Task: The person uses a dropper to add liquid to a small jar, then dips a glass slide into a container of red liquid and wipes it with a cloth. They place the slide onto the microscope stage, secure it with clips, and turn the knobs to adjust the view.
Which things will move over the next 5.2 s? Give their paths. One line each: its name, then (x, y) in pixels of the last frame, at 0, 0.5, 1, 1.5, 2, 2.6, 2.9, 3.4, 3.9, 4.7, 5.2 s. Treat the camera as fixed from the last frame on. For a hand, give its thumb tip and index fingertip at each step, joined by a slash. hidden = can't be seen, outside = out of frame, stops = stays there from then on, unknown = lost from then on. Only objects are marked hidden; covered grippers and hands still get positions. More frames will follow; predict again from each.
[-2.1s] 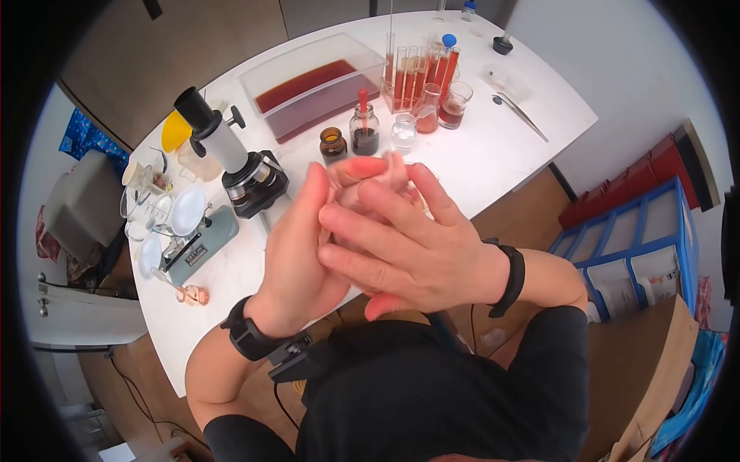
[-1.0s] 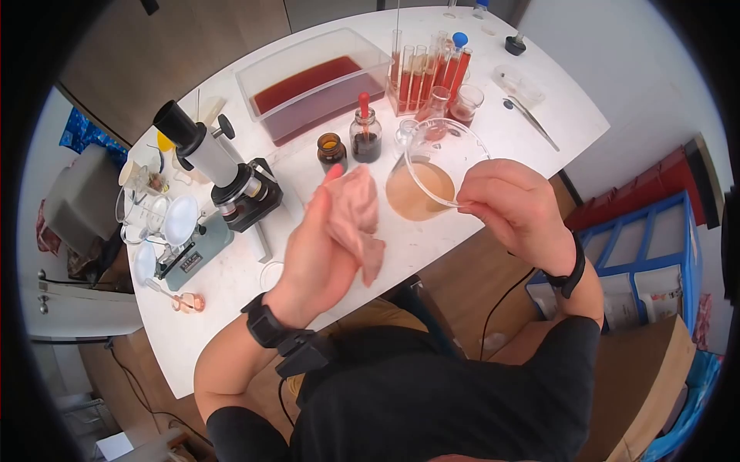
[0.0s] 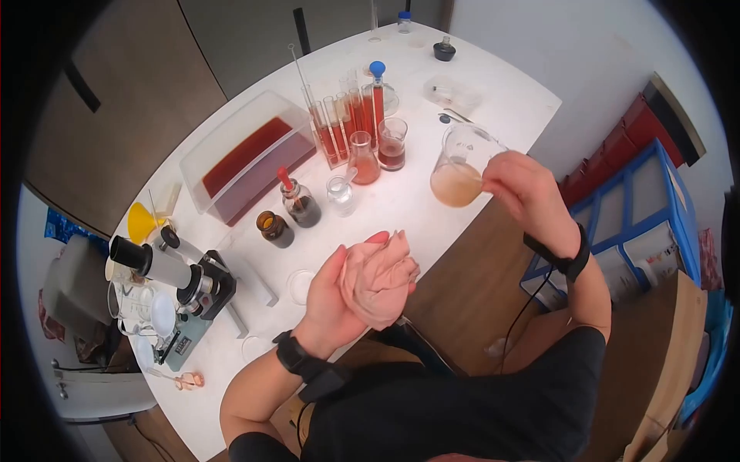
pink cloth: (378, 278) (298, 338) (296, 334) (367, 328) (372, 217) (326, 276) (355, 321) (343, 333) (342, 311) (340, 387) (357, 302)
clear beaker of amber liquid: (465, 167) (422, 103) (408, 112) stops
clear petri dish: (303, 286) (303, 286) (303, 286) (303, 286) (306, 287) (289, 313) (282, 324) (285, 334) (294, 330) (329, 386) (295, 364)
left hand: (344, 246)/(387, 236) (281, 334)/(302, 304) (263, 321)/(292, 305) (330, 326)/(354, 306) (312, 306)/(299, 260) (294, 334)/(278, 277) (288, 344)/(274, 287) (299, 361)/(264, 294) (308, 346)/(274, 297) (338, 412)/(333, 327) (257, 372)/(289, 315)
right hand: (487, 186)/(489, 177) (428, 103)/(428, 101) (419, 106)/(417, 92) (384, 307)/(371, 299) (376, 240)/(373, 234) (336, 320)/(331, 316) (384, 339)/(361, 336) (357, 319)/(344, 318) (364, 272)/(331, 275) (349, 403)/(347, 400) (370, 265)/(352, 267)

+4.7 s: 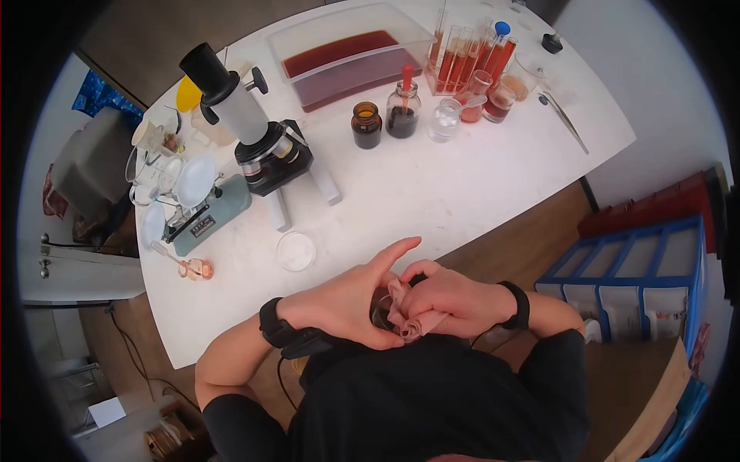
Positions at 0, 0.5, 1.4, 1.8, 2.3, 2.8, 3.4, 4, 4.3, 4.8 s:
pink cloth: (410, 312) (461, 222) (428, 227) (400, 291) (453, 223) (486, 176) (415, 240) (540, 201) (542, 172) (466, 187)
clear petri dish: (387, 310) (371, 270) (401, 260) (393, 245) (349, 284) (312, 317) (384, 225) (389, 208) (381, 213) (381, 213)
left hand: (393, 342)/(416, 243) (336, 265)/(375, 212) (398, 292)/(384, 198) (394, 282)/(386, 186) (396, 342)/(406, 220) (313, 348)/(287, 230) (382, 255)/(396, 167) (386, 227)/(410, 166) (381, 244)/(400, 172) (362, 275)/(373, 205)
right hand: (415, 333)/(412, 330) (491, 188)/(469, 183) (444, 224)/(440, 213) (413, 284)/(400, 264) (401, 308)/(392, 310) (489, 174)/(481, 173) (439, 275)/(423, 265) (573, 180)/(546, 170) (576, 165)/(552, 151) (481, 220)/(469, 203)

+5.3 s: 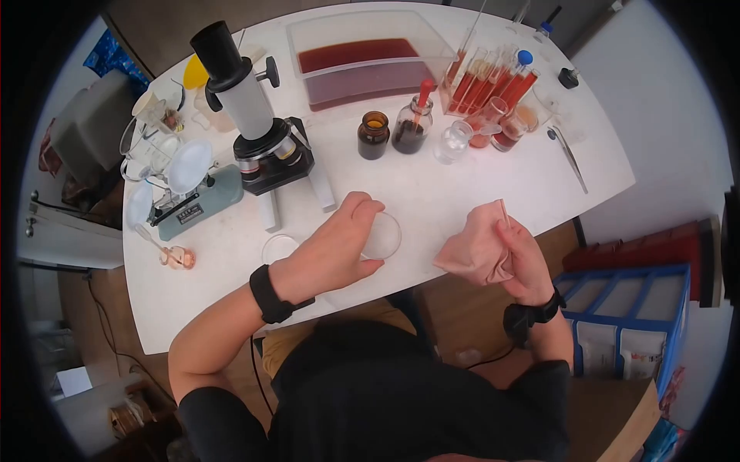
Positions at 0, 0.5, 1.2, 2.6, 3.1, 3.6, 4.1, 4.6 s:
pink cloth: (476, 247) (393, 253) (383, 266) (510, 190) (477, 230) (471, 236) (458, 232) (445, 234)
clear petri dish: (378, 236) (377, 262) (378, 245) (375, 230) stops
left hand: (375, 262)/(385, 205) (388, 290)/(393, 227) (369, 273)/(390, 222) (369, 266)/(389, 211) (350, 317)/(375, 250) (342, 338)/(369, 288) (314, 352)/(331, 304) (284, 349)/(285, 302)
right hand: (503, 216)/(481, 211) (397, 290)/(376, 271) (390, 282)/(384, 271) (514, 205)/(515, 187) (504, 231)/(507, 220) (497, 248)/(493, 238) (486, 208)/(480, 205) (471, 209)/(458, 203)

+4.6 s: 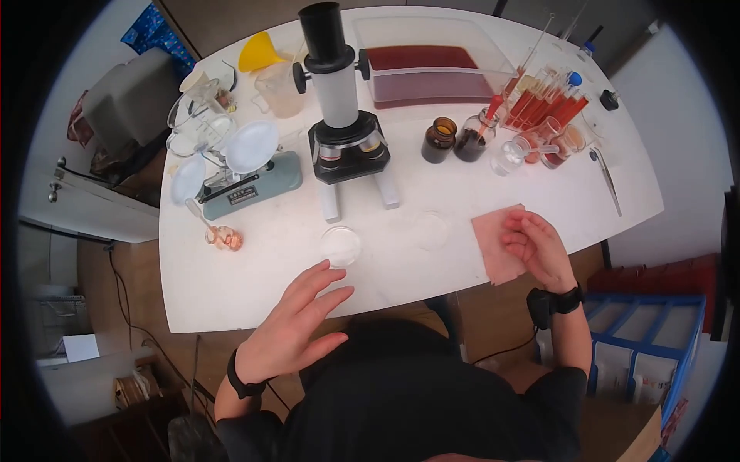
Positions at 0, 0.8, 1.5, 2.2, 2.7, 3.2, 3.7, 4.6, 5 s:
left hand: (339, 341)/(351, 293) (263, 282)/(259, 283) (189, 267)/(186, 252) (333, 182)/(300, 114) (336, 181)/(316, 136) (326, 174)/(324, 148) (326, 172)/(324, 152) (327, 173)/(324, 155) (335, 181)/(323, 151)
right hand: (524, 222)/(512, 214) (509, 186)/(500, 158) (370, 69)/(358, 50) (364, 83)/(361, 54) (361, 64)/(362, 57) (360, 56)/(361, 66) (361, 60)/(362, 67) (360, 63)/(361, 65) (362, 66)/(362, 61)

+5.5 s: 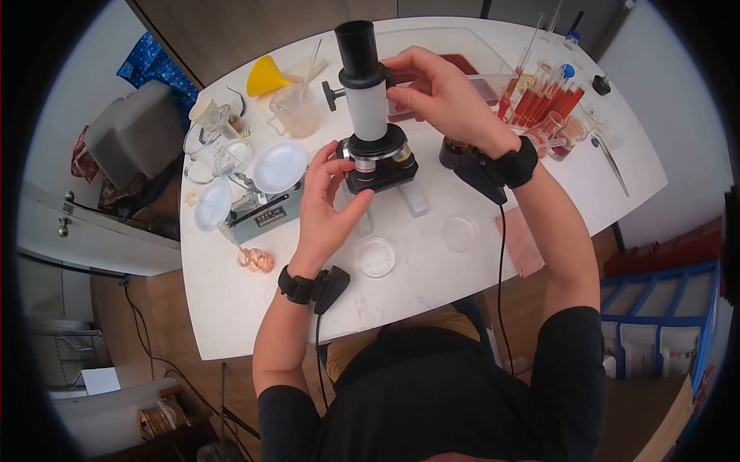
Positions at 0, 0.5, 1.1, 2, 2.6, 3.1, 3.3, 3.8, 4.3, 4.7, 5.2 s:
right hand: (387, 94)/(382, 72) (386, 86)/(383, 73) (388, 90)/(384, 72) (387, 88)/(383, 70) (385, 86)/(383, 70) (385, 74)/(384, 78) (384, 68)/(385, 84) (387, 57)/(392, 93) (386, 60)/(396, 98) (379, 58)/(389, 92) (384, 81)/(378, 73)

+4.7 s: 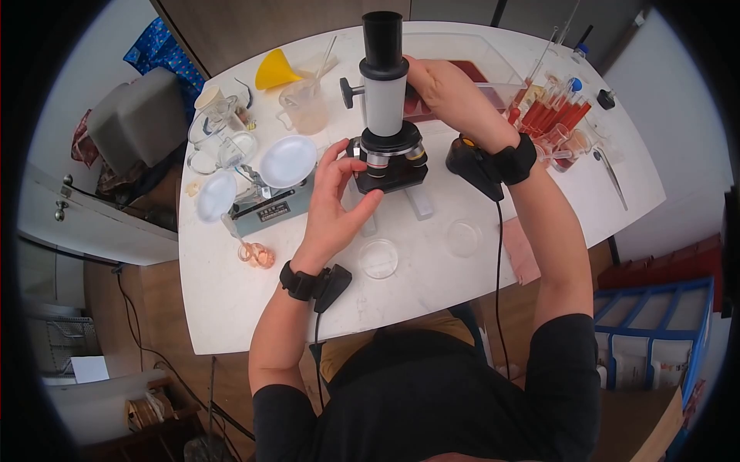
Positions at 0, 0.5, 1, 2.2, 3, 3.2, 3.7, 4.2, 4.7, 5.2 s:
right hand: (400, 59)/(405, 94) (403, 82)/(396, 74) (403, 99)/(402, 73) (402, 100)/(402, 73) (402, 99)/(403, 72) (404, 96)/(401, 73) (403, 76)/(401, 80) (402, 59)/(404, 97) (402, 62)/(397, 96) (403, 88)/(395, 73)

